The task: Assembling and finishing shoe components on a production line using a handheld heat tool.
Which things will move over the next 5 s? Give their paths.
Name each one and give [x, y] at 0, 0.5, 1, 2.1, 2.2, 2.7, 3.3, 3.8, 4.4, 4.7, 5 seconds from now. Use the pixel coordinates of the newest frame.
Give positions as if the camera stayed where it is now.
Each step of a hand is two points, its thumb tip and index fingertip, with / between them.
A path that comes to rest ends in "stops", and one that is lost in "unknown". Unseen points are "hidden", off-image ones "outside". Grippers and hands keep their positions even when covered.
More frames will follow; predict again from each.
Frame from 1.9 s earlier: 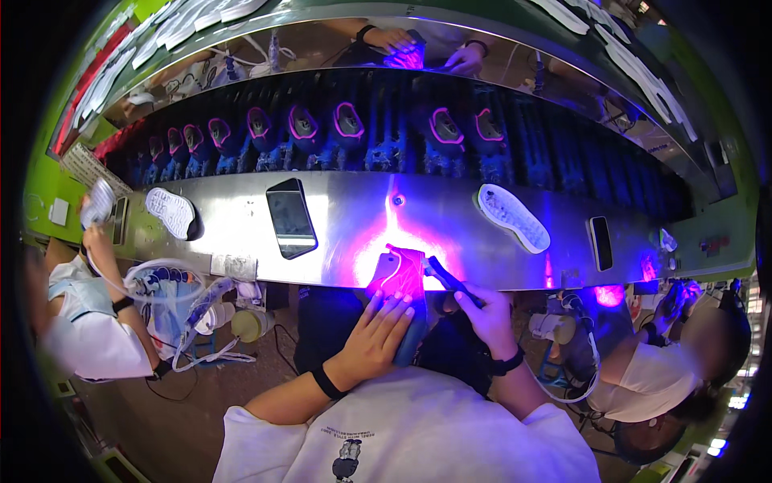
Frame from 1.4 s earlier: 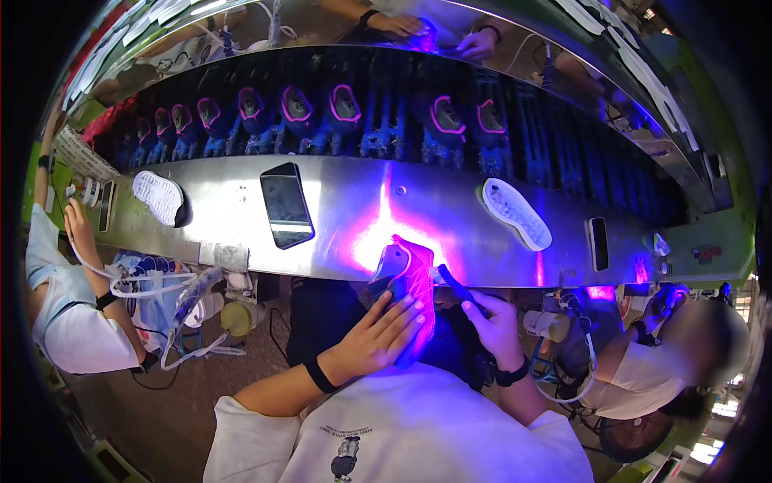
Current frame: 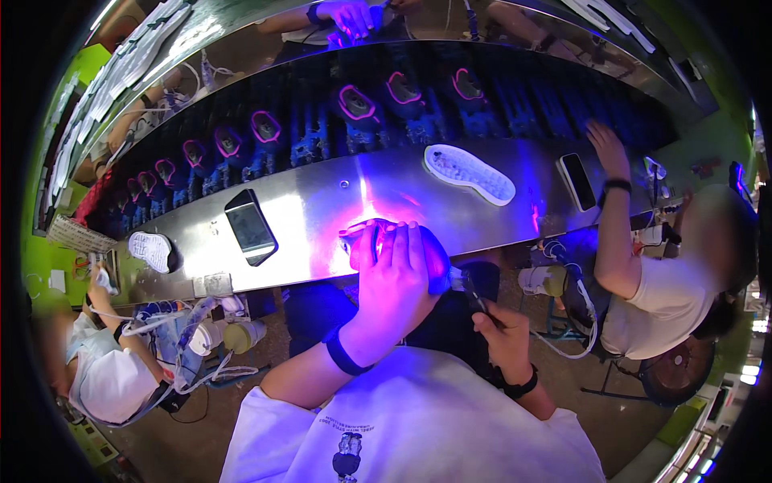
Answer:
black handheld brush tool: [474, 297] [478, 241] [470, 226] [467, 266] [472, 271] [488, 272] [484, 250] [485, 272] [504, 228] [512, 230] [512, 226]
dark shoe upper with pink trim: [404, 255] [386, 217] [402, 248] [420, 260] [411, 250] [411, 250] [413, 269] [424, 268] [291, 128] [285, 120] [288, 127]
dark shoe upper with pink trim: [405, 93] [405, 93] [405, 93] [405, 93] [405, 93] [405, 93] [405, 93] [405, 93] [405, 93] [405, 93] [380, 101]
left hand: [434, 270]/[413, 226] [431, 241]/[404, 179] [402, 291]/[391, 212] [426, 272]/[416, 239] [415, 256]/[405, 227] [401, 229]/[404, 226] [385, 256]/[424, 262] [399, 251]/[445, 256] [300, 110]/[277, 104] [300, 91]/[284, 88] [384, 98]/[365, 95]
right hand: [472, 317]/[472, 302] [476, 257]/[480, 240] [472, 242]/[467, 229] [478, 279]/[472, 266] [483, 286]/[474, 275] [494, 286]/[494, 269] [496, 266]/[490, 244] [486, 286]/[482, 266] [505, 253]/[504, 236] [512, 252]/[512, 241] [511, 249]/[513, 232]

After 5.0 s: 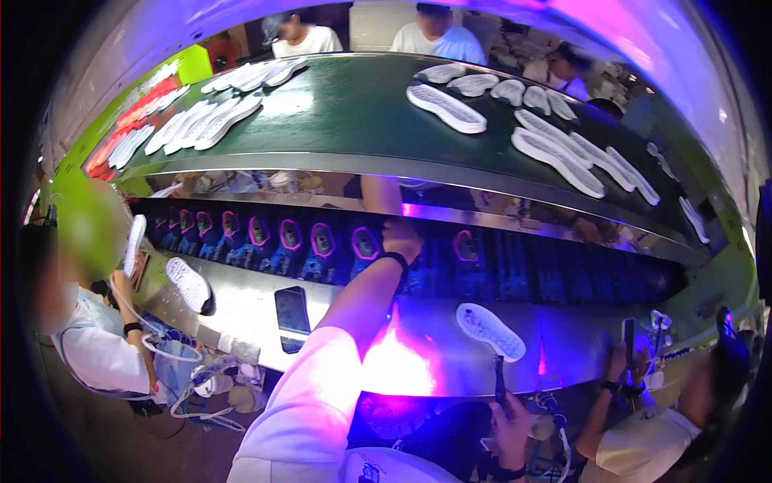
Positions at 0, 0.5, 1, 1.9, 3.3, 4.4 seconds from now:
black handheld brush tool: [501, 384] [510, 378] [450, 391] [447, 414] [495, 398] [483, 396]
dark shoe upper with pink trim: [408, 246] [405, 380] [392, 398] [399, 397] [442, 365] [440, 402]
left hand: [418, 236]/[402, 228] [408, 394]/[431, 371] [409, 432]/[401, 396] [397, 431]/[410, 410] [463, 381]/[452, 342] [433, 430]/[443, 385]
right hand: [493, 405]/[500, 390] [505, 399]/[510, 385] [452, 404]/[455, 392] [451, 423]/[451, 413] [493, 410]/[500, 396] [486, 407]/[485, 393]

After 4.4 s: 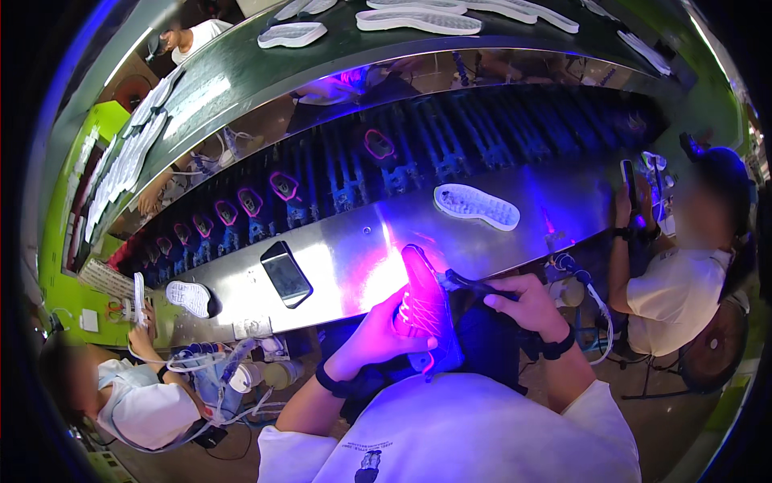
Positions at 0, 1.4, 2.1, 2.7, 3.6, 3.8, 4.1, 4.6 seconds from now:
black handheld brush tool: [478, 286] [487, 300] [468, 288] [484, 278] [485, 302] [479, 261] [467, 291] [515, 262]
dark shoe upper with pink trim: [428, 309] [408, 295] [410, 306] [416, 284] [418, 284] [433, 286] [399, 258] [307, 179]
left hand: [434, 344]/[427, 289] [389, 279]/[402, 280] [390, 299]/[431, 305] [396, 282]/[406, 274] [415, 297]/[400, 259] [428, 313]/[418, 260] [406, 283]/[378, 227] [315, 159]/[301, 160]
right hand: [484, 298]/[478, 282] [496, 318]/[495, 300] [475, 299]/[468, 280] [487, 293]/[485, 275] [492, 314]/[491, 295] [480, 281]/[480, 264] [471, 303]/[468, 283] [518, 286]/[520, 266]

